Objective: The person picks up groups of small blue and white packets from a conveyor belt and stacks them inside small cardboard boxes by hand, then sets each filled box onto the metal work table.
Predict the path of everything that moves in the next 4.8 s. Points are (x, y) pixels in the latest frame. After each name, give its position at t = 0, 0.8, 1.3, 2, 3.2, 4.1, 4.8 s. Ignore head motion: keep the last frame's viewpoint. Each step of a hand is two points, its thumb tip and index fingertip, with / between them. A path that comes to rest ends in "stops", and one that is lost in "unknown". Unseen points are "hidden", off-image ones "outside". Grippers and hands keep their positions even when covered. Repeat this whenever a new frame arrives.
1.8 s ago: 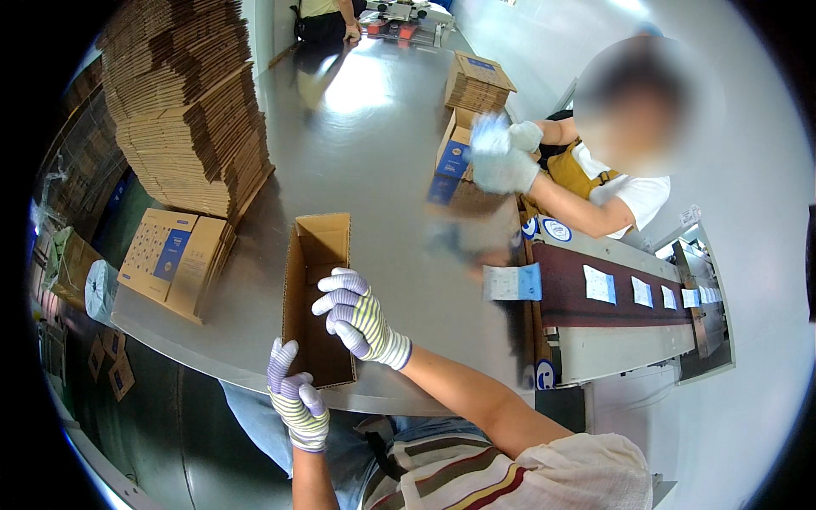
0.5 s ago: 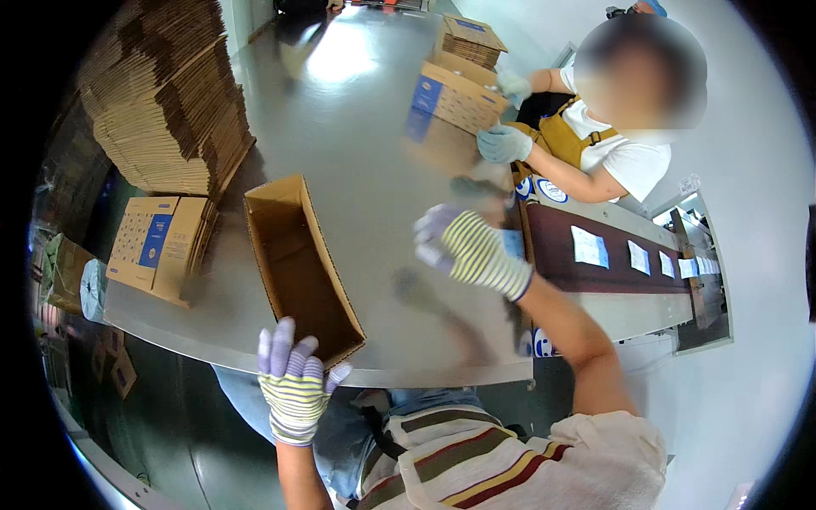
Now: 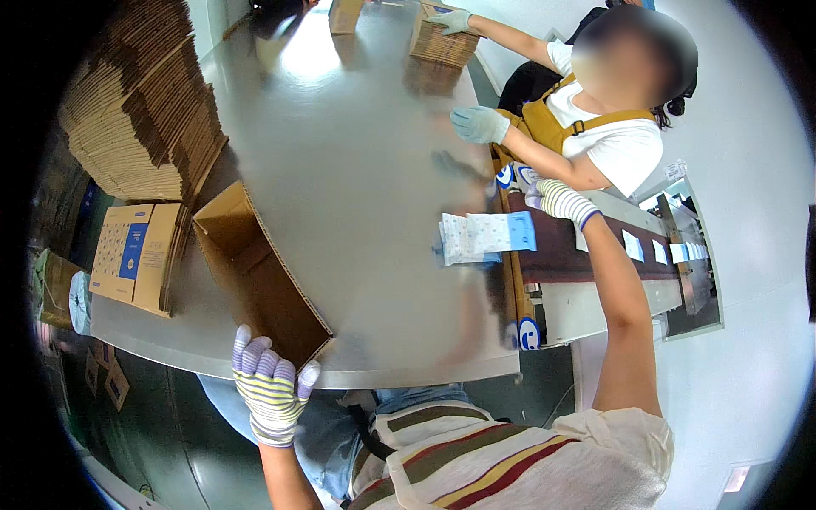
small cardboard box with blue label: (261, 274) (254, 279) (259, 275) (275, 262) (276, 281) (272, 288) (302, 313)
bunch of blue and white packets: (474, 240) (469, 235) (407, 334) (278, 311) (324, 344) (325, 351) (331, 343)
bunch of blue and white packets: hidden hidden hidden (477, 239) (477, 239) (459, 265) (251, 254)
left hand: (315, 363)/(287, 373) (309, 362)/(283, 372) (320, 361)/(291, 368) (335, 364)/(310, 361) (329, 328)/(309, 326) (331, 330)/(310, 329) (336, 324)/(319, 322)
right hand: (533, 202)/(536, 198) (494, 225)/(484, 211) (424, 342)/(399, 307) (323, 315)/(300, 258) (395, 305)/(392, 246) (472, 268)/(470, 244) (265, 276)/(249, 234)

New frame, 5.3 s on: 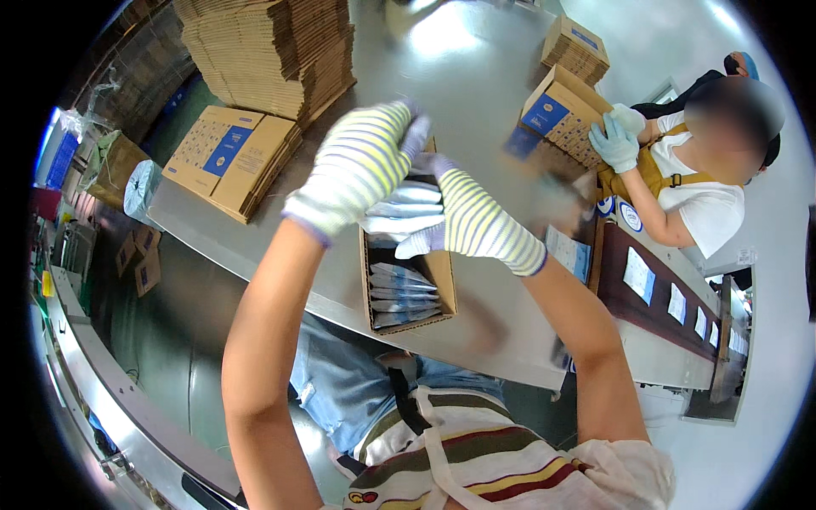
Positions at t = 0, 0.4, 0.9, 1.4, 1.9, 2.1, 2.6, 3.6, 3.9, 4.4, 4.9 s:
small cardboard box with blue label: (405, 252) (415, 229) (482, 214) (460, 216) (457, 217) (429, 211) (392, 239) (365, 168) outside stops
small cardboard box with blue label: (227, 150) (227, 150) (227, 150) (227, 150) (227, 150) (227, 150) (227, 150) (227, 150) (218, 157) (253, 151) (381, 237)
bunch of blue and white packets: (405, 210) (391, 235) (396, 271) (396, 282) (397, 277) (400, 284) (404, 280) hidden hidden hidden hidden
bunch of blue and white packets: (567, 254) (567, 254) (567, 254) (567, 254) (561, 257) (518, 287) (356, 142) (388, 172) hidden hidden hidden
left hand: (418, 142)/(410, 138) (398, 207)/(387, 205) (405, 255)/(388, 234) (397, 256)/(385, 230) (401, 257)/(387, 230) (404, 259)/(385, 232) (407, 260)/(389, 234) (376, 209)/(376, 201) (246, 210)/(226, 185) (194, 288)/(187, 262) (264, 237)/(258, 225)
right hand: (402, 250)/(409, 167) (389, 351)/(374, 320) (413, 332)/(408, 304) (629, 253)/(625, 242) (569, 255)/(569, 244) (521, 299)/(529, 266) (355, 181)/(363, 128) (386, 284)/(384, 267) (364, 195)/(361, 155) (446, 160)/(454, 142) (483, 178)/(488, 150)

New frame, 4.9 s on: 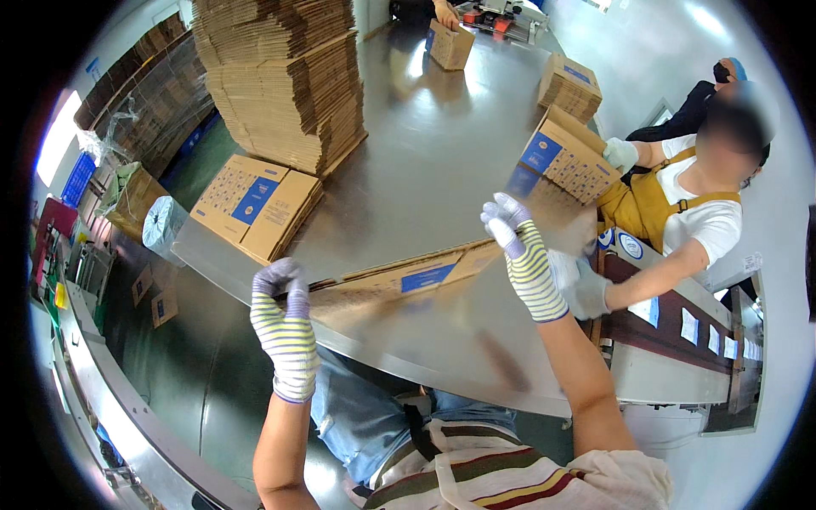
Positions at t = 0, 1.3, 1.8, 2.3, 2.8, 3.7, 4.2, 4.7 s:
small cardboard box with blue label: (402, 280) (374, 238) (412, 297) (407, 259) (391, 252) stops
left hand: (297, 278)/(292, 267) (367, 284)/(342, 257) (398, 345)/(406, 330) (345, 331)/(341, 289) (400, 346)/(379, 338) (403, 337)/(377, 334) stops
right hand: (491, 225)/(495, 199) (466, 256)/(481, 214) (364, 341)/(373, 309) (388, 294)/(408, 285) (405, 260)/(402, 268) (398, 259)/(393, 268) stops

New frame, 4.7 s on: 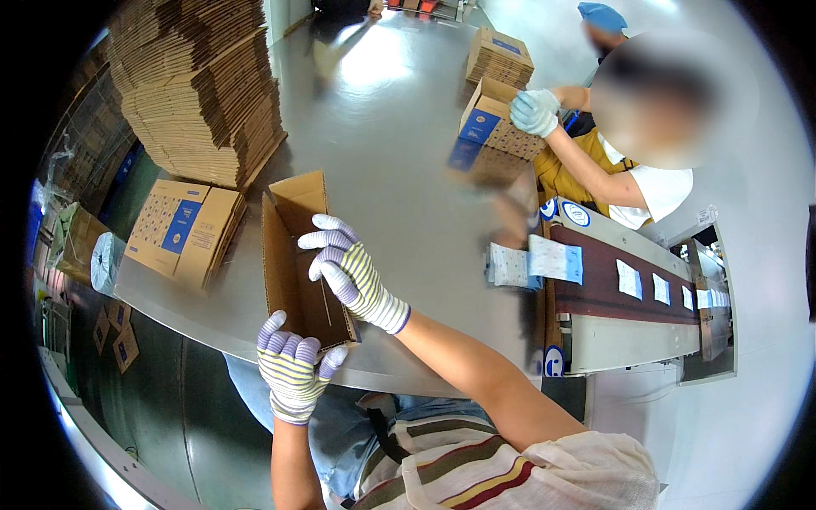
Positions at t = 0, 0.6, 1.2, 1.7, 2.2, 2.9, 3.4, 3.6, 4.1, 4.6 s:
right hand: (321, 266)/(319, 276) (321, 266)/(320, 277) (323, 265)/(320, 276) (323, 265)/(321, 278) (325, 267)/(323, 279) (324, 266)/(323, 277) (323, 268)/(321, 273) (362, 279)/(363, 259) (548, 231)/(550, 224) (526, 258)/(517, 241)

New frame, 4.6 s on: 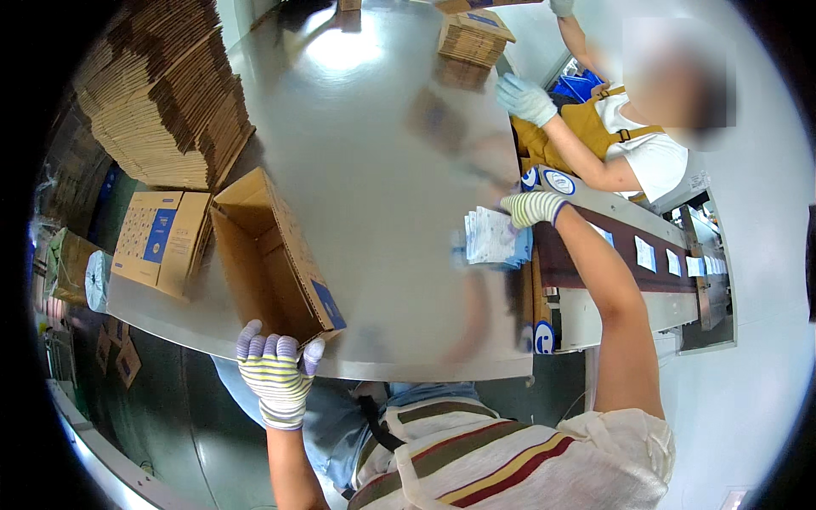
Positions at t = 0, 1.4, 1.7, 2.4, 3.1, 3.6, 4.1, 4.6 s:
small cardboard box with blue label: (272, 258) (270, 310) (270, 310) (281, 283) (283, 281) (251, 296) (238, 309) (227, 311)
bunch of blue and white packets: (496, 237) (314, 305) (314, 337) (327, 344) (328, 341) (321, 348) (313, 355) (304, 363)
bunch of blue and white packets: hidden (487, 245) (487, 245) (487, 245) (495, 237) (423, 287) (246, 273) (259, 284)
left hand: (317, 335)/(293, 350) (276, 270)/(274, 253) (311, 297)/(310, 292) (333, 331)/(314, 325) (334, 327)/(312, 323) (338, 325)/(318, 325) (345, 326)/(329, 325) (330, 337)/(317, 328)
right hand: (511, 232)/(500, 214) (337, 325)/(312, 257) (352, 378)/(321, 304) (406, 289)/(402, 226) (508, 233)/(495, 212) (429, 302)/(419, 267) (260, 298)/(232, 283) (310, 322)/(292, 259)

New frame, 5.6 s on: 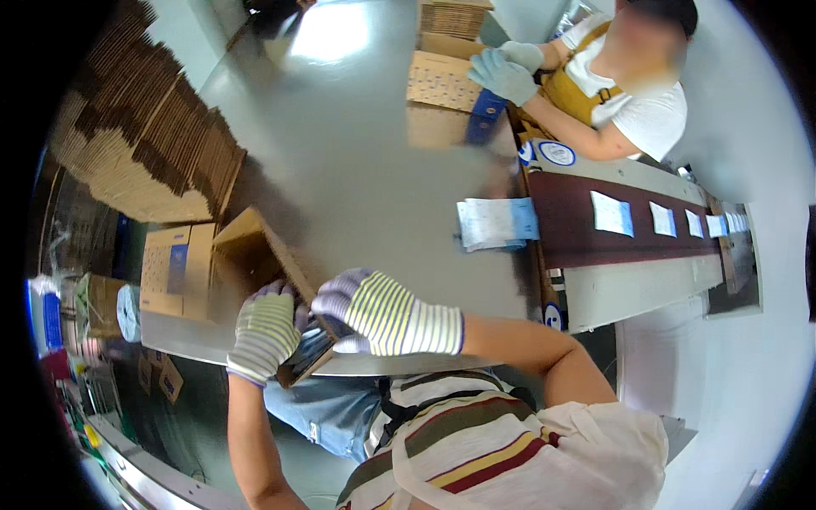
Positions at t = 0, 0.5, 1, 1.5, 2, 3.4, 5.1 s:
small cardboard box with blue label: (270, 293) (273, 295) (271, 296) (272, 295) (295, 297) (259, 40) (259, 40)
small cardboard box with blue label: (177, 269) (177, 269) (177, 269) (177, 269) (177, 269) (180, 279) (323, 317)
bunch of blue and white packets: (306, 354) (309, 354) (312, 353) (315, 353) (328, 347) hidden hidden
bunch of blue and white packets: (492, 224) (492, 224) (464, 269) (427, 321) (214, 273) hidden hidden
left hand: (302, 309)/(288, 293) (305, 313)/(291, 291) (306, 314)/(290, 293) (310, 313)/(293, 293) (317, 302)/(303, 290) (223, 307)/(205, 294) (300, 332)/(296, 338)
right hand: (342, 340)/(326, 299) (520, 197)/(519, 182) (470, 282)/(470, 249) (442, 321)/(431, 286) (230, 285)/(225, 239) (317, 301)/(301, 271) (356, 274)/(345, 259)

